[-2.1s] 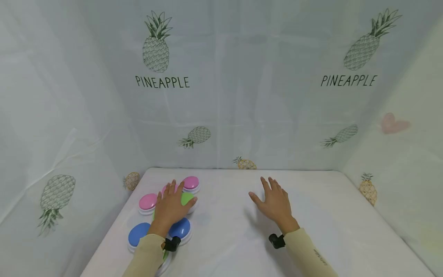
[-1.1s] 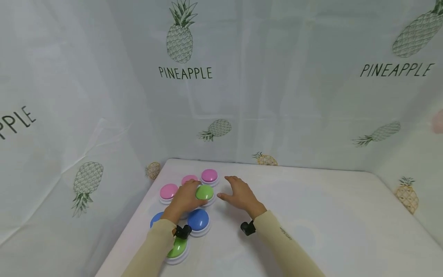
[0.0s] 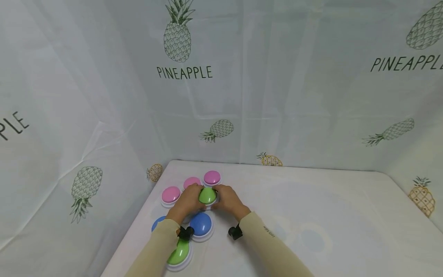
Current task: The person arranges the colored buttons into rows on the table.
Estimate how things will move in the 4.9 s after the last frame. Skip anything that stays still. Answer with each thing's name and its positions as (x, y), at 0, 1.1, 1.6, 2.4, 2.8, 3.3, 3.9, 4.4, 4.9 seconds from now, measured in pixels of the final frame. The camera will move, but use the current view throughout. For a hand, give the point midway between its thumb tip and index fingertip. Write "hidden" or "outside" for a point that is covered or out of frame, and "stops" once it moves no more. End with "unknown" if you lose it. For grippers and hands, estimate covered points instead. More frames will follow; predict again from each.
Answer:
green button with white base: (208, 197) (216, 195) (228, 192) (253, 191) (261, 191) (263, 192) (262, 193) (263, 193) (259, 191)
left hand: (206, 203) (214, 199) (225, 195) (250, 195) (258, 194) (260, 195) (260, 195) (259, 196) (255, 195)
right hand: (212, 201) (220, 198) (232, 196) (257, 195) (265, 195) stops

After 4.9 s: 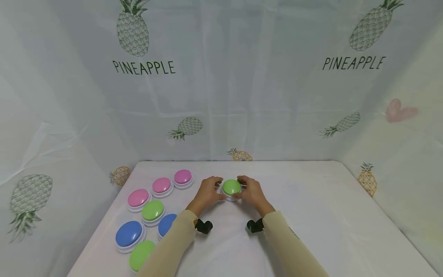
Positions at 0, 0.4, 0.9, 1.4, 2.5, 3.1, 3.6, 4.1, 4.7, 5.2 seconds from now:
pink button with white base: (183, 178) (183, 178) (183, 178) (183, 178) (182, 176) (182, 176) (184, 174) (192, 168) (214, 169) (233, 172)
left hand: (226, 191) (213, 189) (190, 189) (178, 177) (180, 177) (180, 178) (182, 175) (191, 170) (214, 170) (233, 172)
right hand: (236, 189) (229, 185) (216, 184) (198, 179) (188, 179) (186, 179) (188, 177) (197, 171) (220, 172) (239, 175)

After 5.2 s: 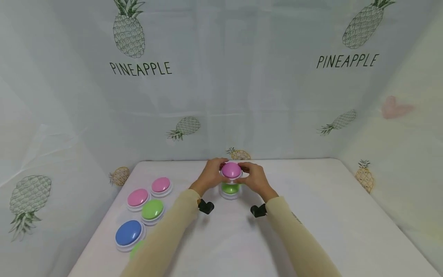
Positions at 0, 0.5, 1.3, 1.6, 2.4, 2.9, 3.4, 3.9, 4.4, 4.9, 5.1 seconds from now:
pink button with white base: (231, 171) (247, 176) (261, 183) (262, 185) (262, 186) (256, 186) stops
left hand: (231, 172) (247, 176) (261, 184) (261, 186) (262, 187) (258, 185) (241, 184) (213, 190) (189, 203) (172, 217) (169, 220)
right hand: (237, 174) (253, 178) (267, 186) (268, 188) (268, 189) (268, 185) (252, 181) (219, 187) (194, 201) (178, 216) (174, 220)

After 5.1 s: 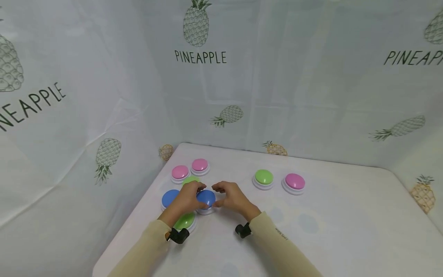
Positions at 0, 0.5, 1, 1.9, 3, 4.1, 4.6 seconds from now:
blue button with white base: (206, 200) (205, 200) (205, 201) (220, 190) (274, 177) (318, 183) (327, 188)
left hand: (207, 199) (204, 202) (204, 204) (219, 192) (273, 180) (317, 185) (327, 190)
right hand: (212, 199) (209, 202) (208, 203) (223, 192) (279, 181) (324, 186) (333, 191)

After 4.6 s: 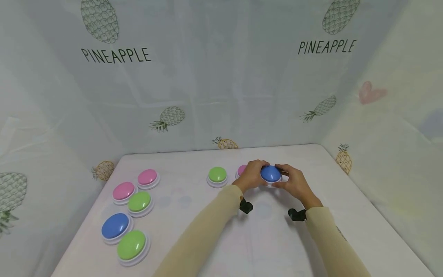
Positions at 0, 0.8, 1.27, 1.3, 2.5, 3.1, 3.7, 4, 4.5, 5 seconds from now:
left hand: (272, 176) (278, 178) (279, 176) (279, 176) (279, 173) (269, 163) (237, 162) (218, 166) (190, 175) (160, 188)
right hand: (277, 176) (284, 178) (284, 176) (284, 176) (285, 174) (283, 169) (253, 167) (237, 169) (207, 178) (184, 189)

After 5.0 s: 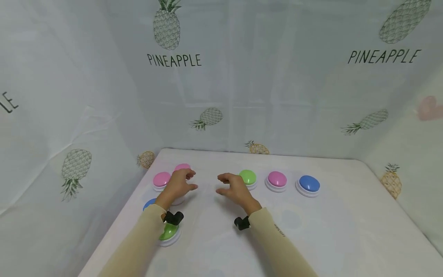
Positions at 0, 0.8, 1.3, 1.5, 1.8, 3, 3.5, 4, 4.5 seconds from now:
green button with white base: (175, 193) (175, 193) (174, 192) (174, 192) (174, 191) (198, 178) (213, 175) (245, 165) (272, 166)
left hand: (195, 182) (172, 191) (169, 197) (169, 197) (170, 198) (194, 182) (211, 178) (243, 167) (271, 168)
right hand: (217, 186) (189, 192) (181, 194) (181, 194) (180, 195) (203, 182) (219, 178) (251, 169) (280, 170)

